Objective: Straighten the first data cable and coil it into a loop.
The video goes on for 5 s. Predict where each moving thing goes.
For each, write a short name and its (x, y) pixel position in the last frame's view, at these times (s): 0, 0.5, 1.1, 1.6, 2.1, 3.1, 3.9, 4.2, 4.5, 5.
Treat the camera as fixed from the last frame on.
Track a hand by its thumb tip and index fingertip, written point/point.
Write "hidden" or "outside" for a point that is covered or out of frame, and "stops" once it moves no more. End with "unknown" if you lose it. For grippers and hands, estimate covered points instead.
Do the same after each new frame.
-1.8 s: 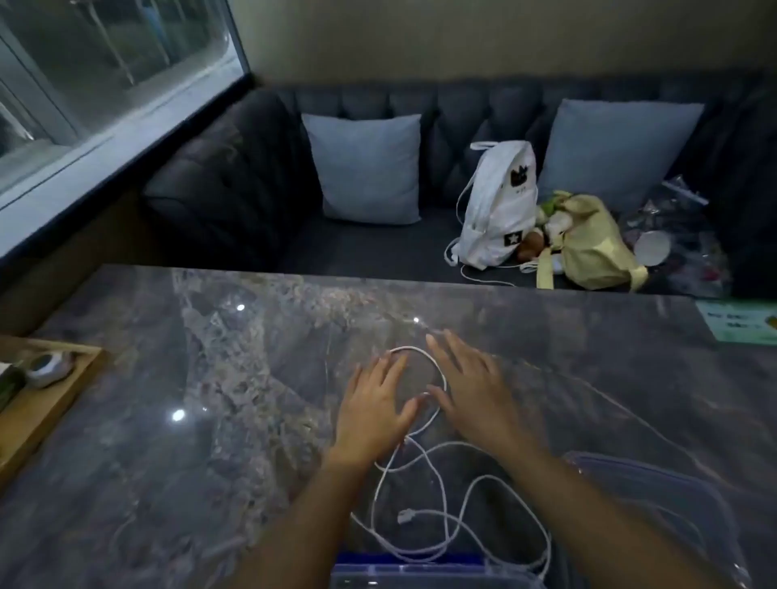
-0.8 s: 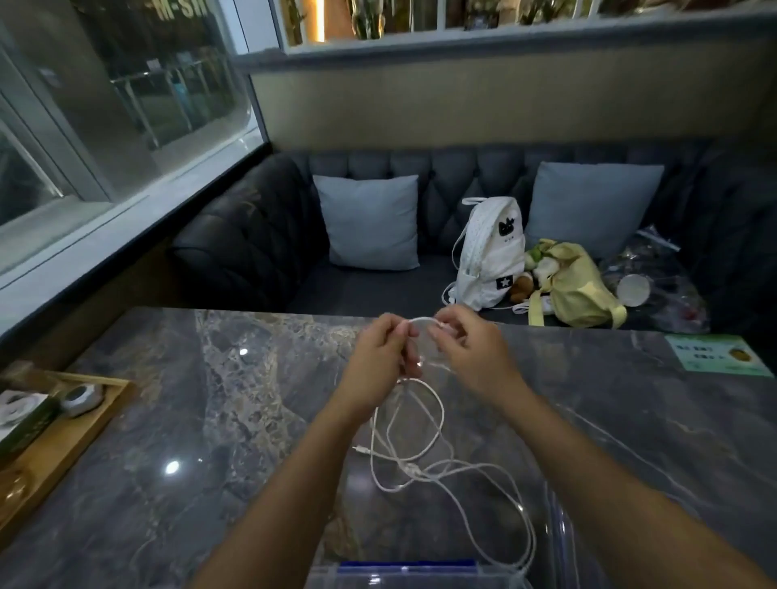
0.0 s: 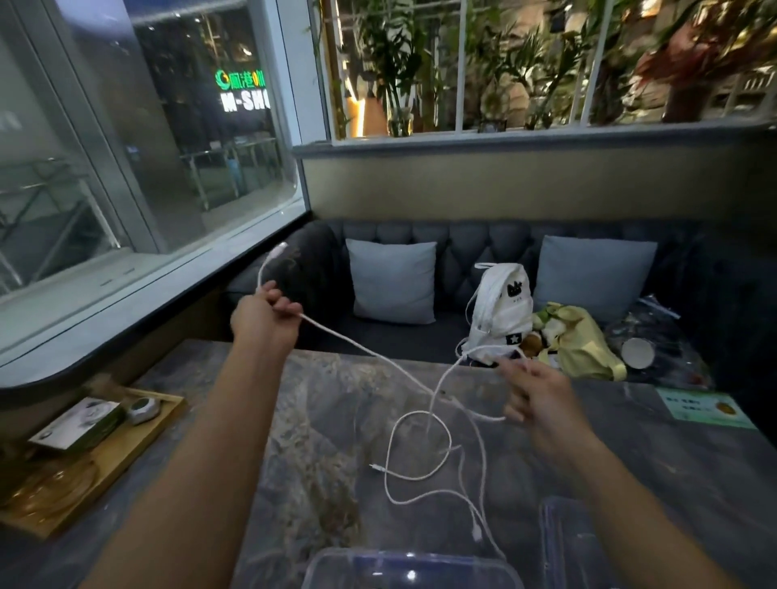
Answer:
white data cable: (431, 391) (447, 421) (500, 406) (504, 433) (452, 412) (452, 416) (484, 351) (481, 358) (501, 350) (424, 454)
left hand: (272, 300)/(276, 283) (301, 341)/(312, 335) (443, 347)/(433, 377) (390, 341)/(367, 329) (436, 375)/(446, 397) (448, 407)/(417, 433) (320, 341)/(313, 362) (335, 403)/(317, 417) (344, 426)/(344, 451) (329, 371)/(346, 374)
right hand: (500, 357)/(502, 373) (518, 350)/(505, 367) (510, 300)/(505, 320) (490, 342)/(489, 357) (483, 356)/(469, 366) (441, 417)/(431, 354) (496, 354)/(498, 356) (502, 360)/(502, 362) (517, 350)/(520, 356) (454, 463)/(454, 463)

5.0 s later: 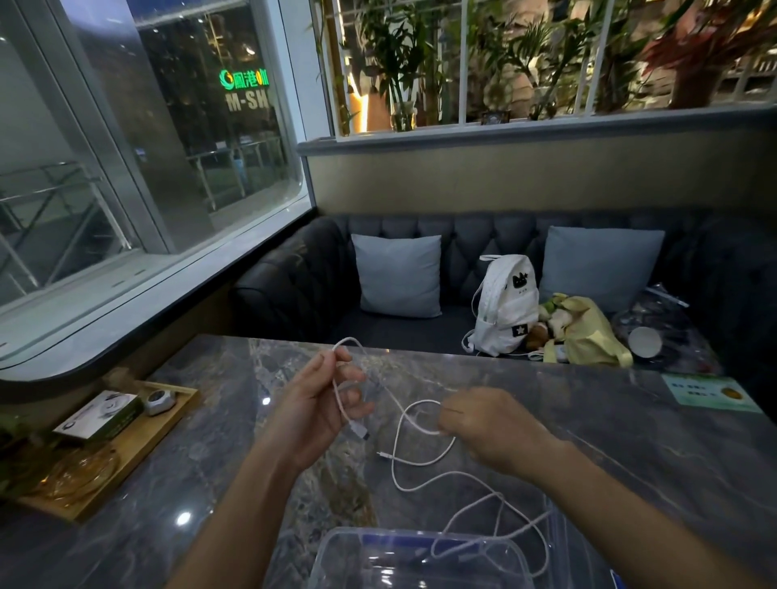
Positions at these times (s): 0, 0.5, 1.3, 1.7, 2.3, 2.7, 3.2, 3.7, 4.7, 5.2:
white data cable: (427, 430) (396, 406) (432, 398) (432, 415) (447, 418) (432, 428) (424, 430) (361, 433) (449, 516) (467, 529)
left hand: (336, 355)/(353, 358) (402, 380)/(406, 411) (415, 385)/(415, 402) (420, 383)/(404, 418) (428, 393)/(404, 418) (398, 421)/(374, 438) (399, 440)/(398, 463) (314, 401)/(315, 418) (444, 465)/(462, 512) (452, 519)/(424, 572)
right hand: (458, 443)/(457, 442) (398, 395)/(407, 394) (425, 379)/(429, 387) (418, 388)/(430, 403) (430, 389)/(433, 396) (475, 381)/(478, 381) (489, 377)/(489, 377) (480, 479)/(442, 465) (444, 489)/(449, 486) (486, 437)/(487, 436)

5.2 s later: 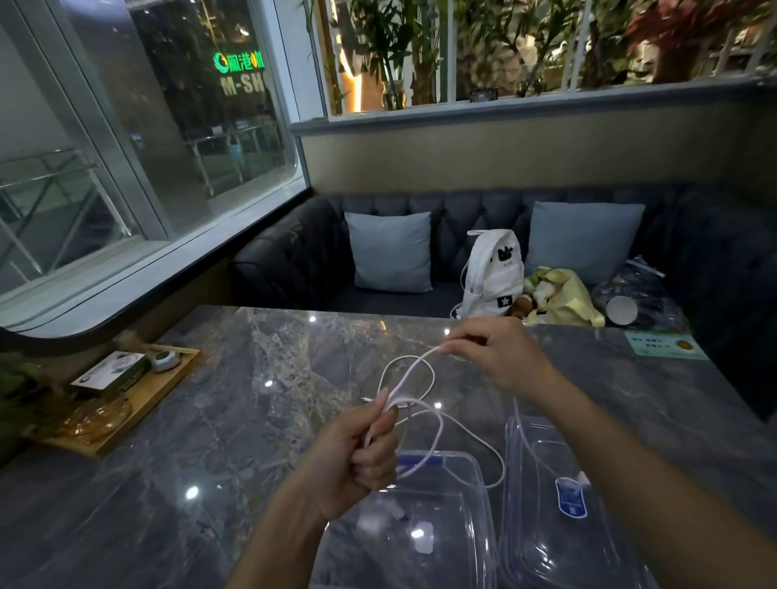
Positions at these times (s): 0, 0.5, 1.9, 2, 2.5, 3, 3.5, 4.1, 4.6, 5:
white data cable: (413, 410) (364, 393) (402, 435) (410, 446) (421, 449) (405, 428) (408, 431) (428, 425) (432, 412) (432, 416)
left hand: (395, 393)/(375, 433) (314, 369)/(315, 403) (401, 392)/(393, 434) (399, 397)/(395, 436) (403, 391)/(404, 429) (379, 378)/(369, 416) (391, 390)/(396, 421) (419, 374)/(414, 393) (416, 368)/(406, 394) (416, 371)/(404, 395)
right hand: (435, 349)/(437, 350) (437, 401)/(433, 401) (386, 419)/(398, 398) (391, 412)/(389, 367) (408, 402)/(419, 428) (417, 398)/(413, 417) (418, 405)/(426, 425) (432, 396)/(433, 400) (467, 382)/(473, 394) (451, 384)/(457, 389)

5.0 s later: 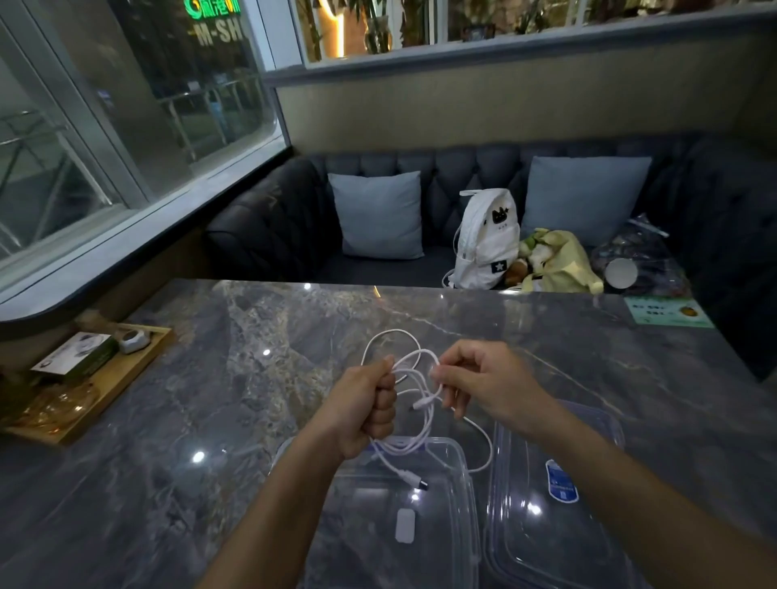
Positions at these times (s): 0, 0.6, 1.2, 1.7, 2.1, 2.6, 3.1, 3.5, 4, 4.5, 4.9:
white data cable: (407, 409) (423, 423) (399, 433) (382, 452) (394, 450) (387, 436) (372, 417) (362, 409) (403, 422) (404, 406) (386, 410)
left hand: (390, 356)/(374, 387) (408, 368)/(388, 391) (390, 377)/(362, 401) (394, 396)/(367, 419) (401, 387)/(391, 421) (355, 423)/(349, 432) (367, 405)/(333, 391) (359, 379)/(367, 373) (372, 400)/(372, 414) (381, 437)/(381, 435) (342, 383)/(398, 434)
right hand: (428, 373)/(435, 379) (429, 413)/(412, 389) (425, 402)/(418, 406) (391, 415)/(403, 429) (403, 410)/(428, 428) (394, 396)/(417, 419) (386, 376)/(402, 399) (370, 372)/(384, 396) (409, 388)/(429, 411) (416, 404)/(431, 409) (411, 396)/(411, 413)

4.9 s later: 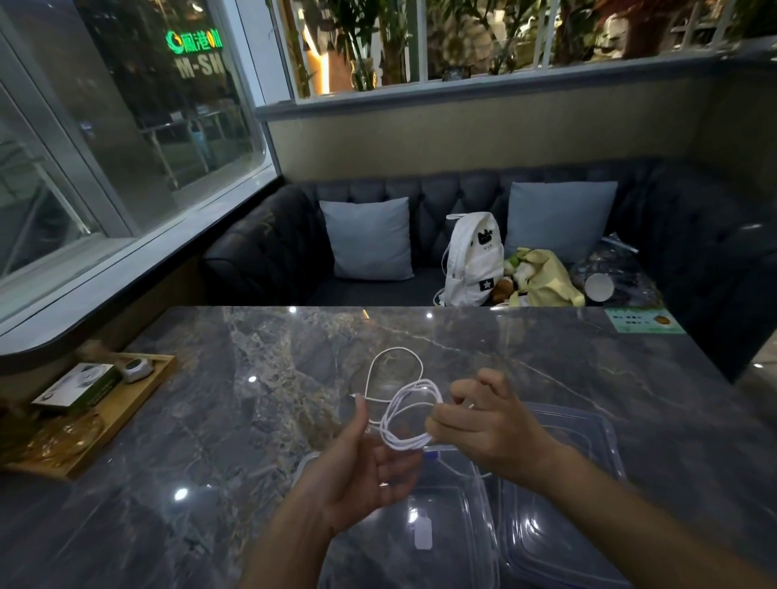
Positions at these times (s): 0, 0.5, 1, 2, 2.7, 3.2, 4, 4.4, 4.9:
white data cable: (412, 415) (358, 404) (352, 386) (399, 399) (377, 386) (382, 394) (377, 386) (388, 393) (391, 402)
left hand: (366, 395)/(420, 439) (326, 404)/(341, 416) (322, 382)/(341, 394) (371, 379)/(386, 418) (346, 385)/(377, 400) (349, 383)/(381, 410) (351, 390)/(361, 391) (364, 397)/(387, 398) (380, 407)/(379, 401)
right hand: (433, 402)/(434, 417) (413, 423)/(407, 401) (392, 394)/(396, 418) (393, 417)/(402, 425) (405, 370)/(405, 375) (413, 374)/(408, 372) (387, 380)/(388, 355) (396, 385)/(399, 361) (409, 399)/(402, 381)

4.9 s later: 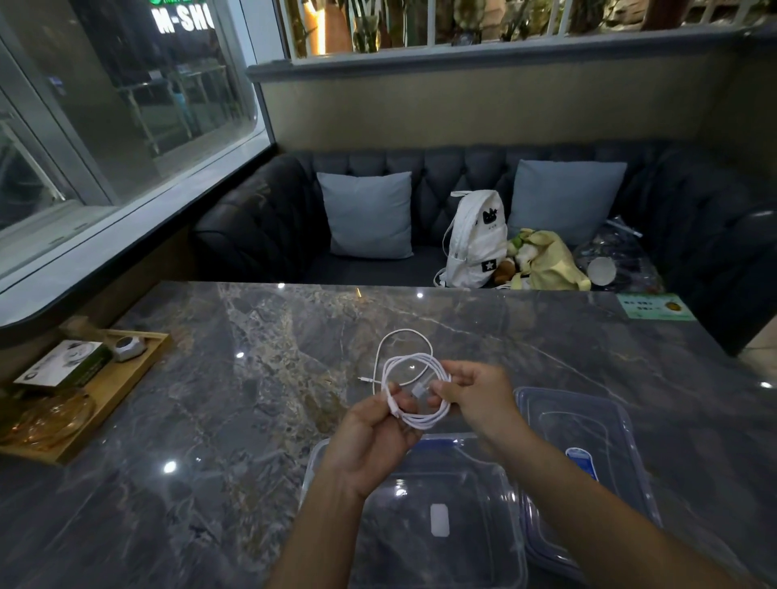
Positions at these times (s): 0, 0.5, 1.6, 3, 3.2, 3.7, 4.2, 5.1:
white data cable: (416, 391) (422, 402) (449, 422) (470, 463) (469, 467) (440, 501) (392, 496) (361, 499)
left hand: (407, 396)/(408, 391) (395, 374)/(417, 400) (427, 386)/(449, 403) (447, 406)/(467, 435) (445, 410)/(465, 434) (426, 467)/(430, 464) (373, 500)/(377, 487) (348, 515)/(352, 502)
right hand: (434, 387)/(426, 368) (439, 399)/(429, 377) (460, 394)/(460, 396) (454, 433)/(450, 398) (453, 435)/(459, 424) (445, 472)/(448, 459) (401, 493)/(391, 482) (395, 545)/(375, 533)

